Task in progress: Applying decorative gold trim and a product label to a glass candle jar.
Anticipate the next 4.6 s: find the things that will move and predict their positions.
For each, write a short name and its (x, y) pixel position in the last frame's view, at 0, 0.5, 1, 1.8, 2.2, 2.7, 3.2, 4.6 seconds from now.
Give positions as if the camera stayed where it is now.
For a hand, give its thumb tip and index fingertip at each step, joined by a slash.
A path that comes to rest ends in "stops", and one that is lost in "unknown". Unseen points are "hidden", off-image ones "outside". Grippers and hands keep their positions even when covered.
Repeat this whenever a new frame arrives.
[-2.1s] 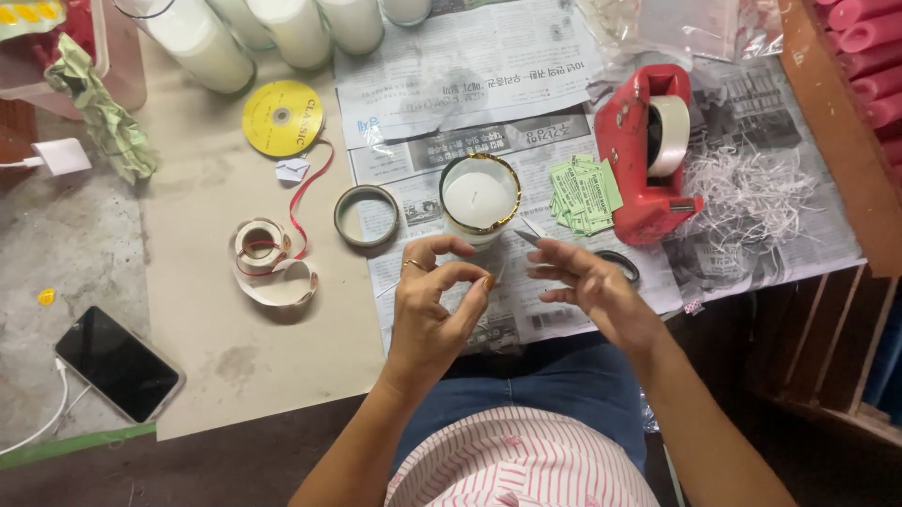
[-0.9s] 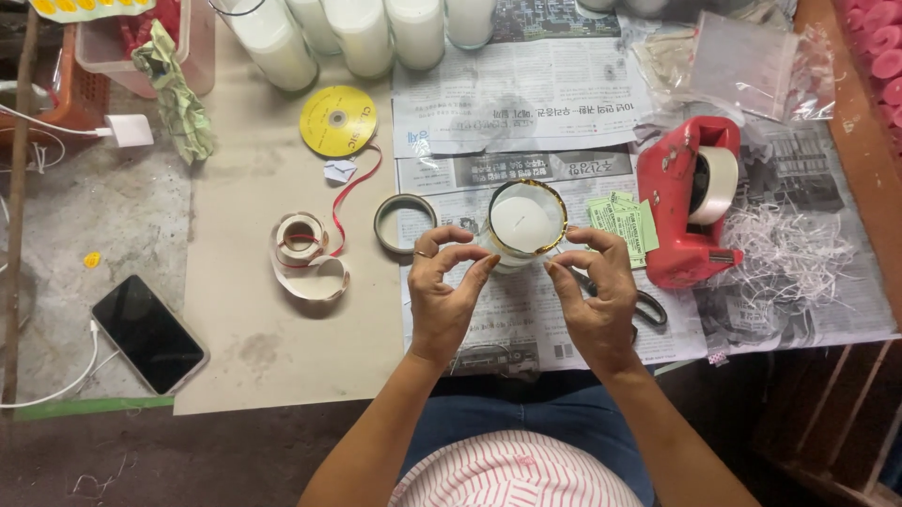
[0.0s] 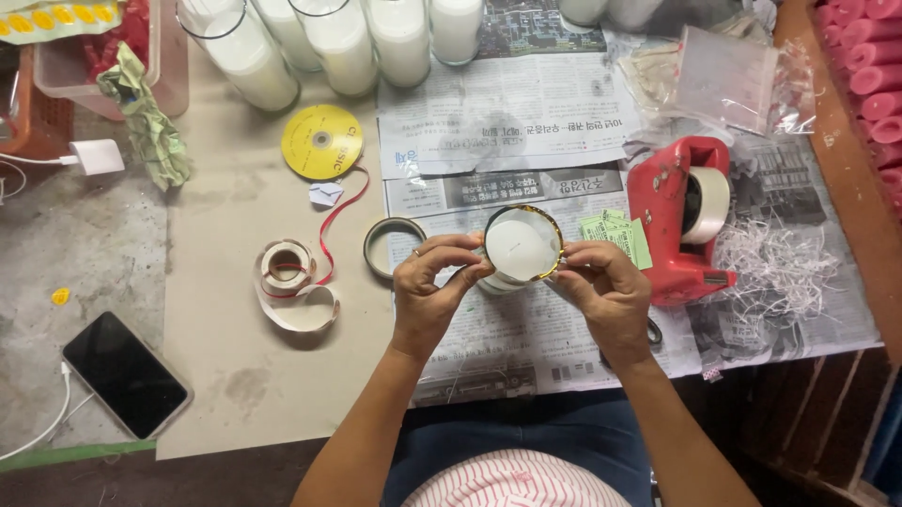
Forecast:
strip of clear tape: hidden hidden hidden hidden hidden (706, 309) (677, 329) hidden
left hand: (492, 266)/(481, 263) (484, 279)/(486, 281) (514, 275)/(515, 275) (529, 280)/(510, 282) (523, 303)/(503, 273) (457, 307)/(451, 292) (501, 305)/(460, 225) (526, 345)/(522, 352)
right hand: (557, 271)/(573, 259) (549, 301)/(555, 298) (528, 282)/(525, 282) (743, 242)/(742, 230) (711, 258)/(703, 257) (708, 319)/(704, 318) (681, 341)/(674, 337) (627, 329)/(571, 297)

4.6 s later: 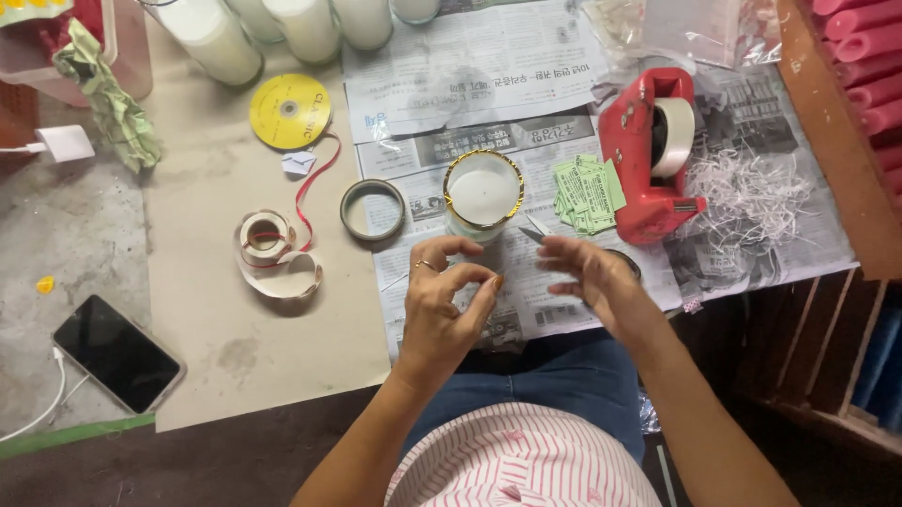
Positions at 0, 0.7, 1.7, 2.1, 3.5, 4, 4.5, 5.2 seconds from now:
glass candle jar with gold trim: (483, 194) (483, 194) (479, 191) (480, 192) (483, 186) (467, 174) (477, 185) (470, 187)
strip of clear tape: hidden (499, 238) (484, 223) (485, 224) hidden hidden hidden hidden
strip of clear tape: hidden hidden hidden hidden hidden hidden (709, 192) (653, 253)
left hand: (495, 278)/(492, 285) (470, 248)/(466, 249) (465, 224)/(456, 225) (458, 217)/(447, 218) (483, 224)/(473, 226) (501, 206)/(508, 175) (444, 239)/(420, 215) (495, 234)/(422, 147)
right hand: (597, 258)/(546, 240) (527, 237)/(530, 234) (506, 222)/(518, 215) (515, 213)/(528, 193) (487, 223)/(504, 223) (702, 192)/(698, 191) (712, 201)/(709, 214) (657, 258)/(656, 255)

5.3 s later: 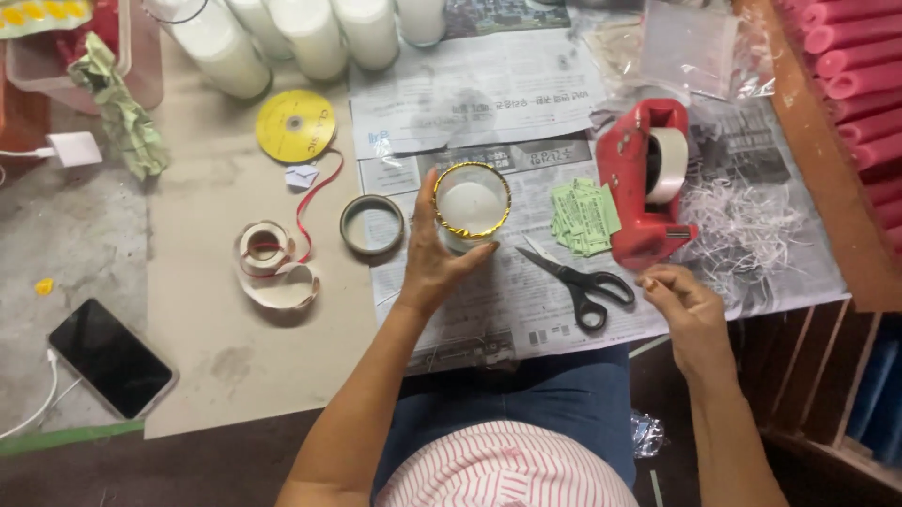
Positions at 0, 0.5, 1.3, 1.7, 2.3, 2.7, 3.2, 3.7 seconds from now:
strip of clear tape: (641, 277) (516, 293) (485, 271) (473, 242) (469, 231) (473, 229) hidden hidden
left hand: (498, 250)/(429, 170) (496, 302)/(484, 272) (463, 269)/(457, 267) (449, 236)/(444, 240) (449, 224)/(441, 225) (447, 220)/(435, 219) (463, 242)/(473, 233) (472, 225)/(465, 231)
right hand: (645, 284)/(641, 279) (526, 286)/(522, 304) (504, 272)/(508, 268) (493, 244)/(497, 245) (487, 235)/(496, 234) (499, 223)/(522, 208) (485, 240)/(480, 238) (481, 230)/(491, 232)

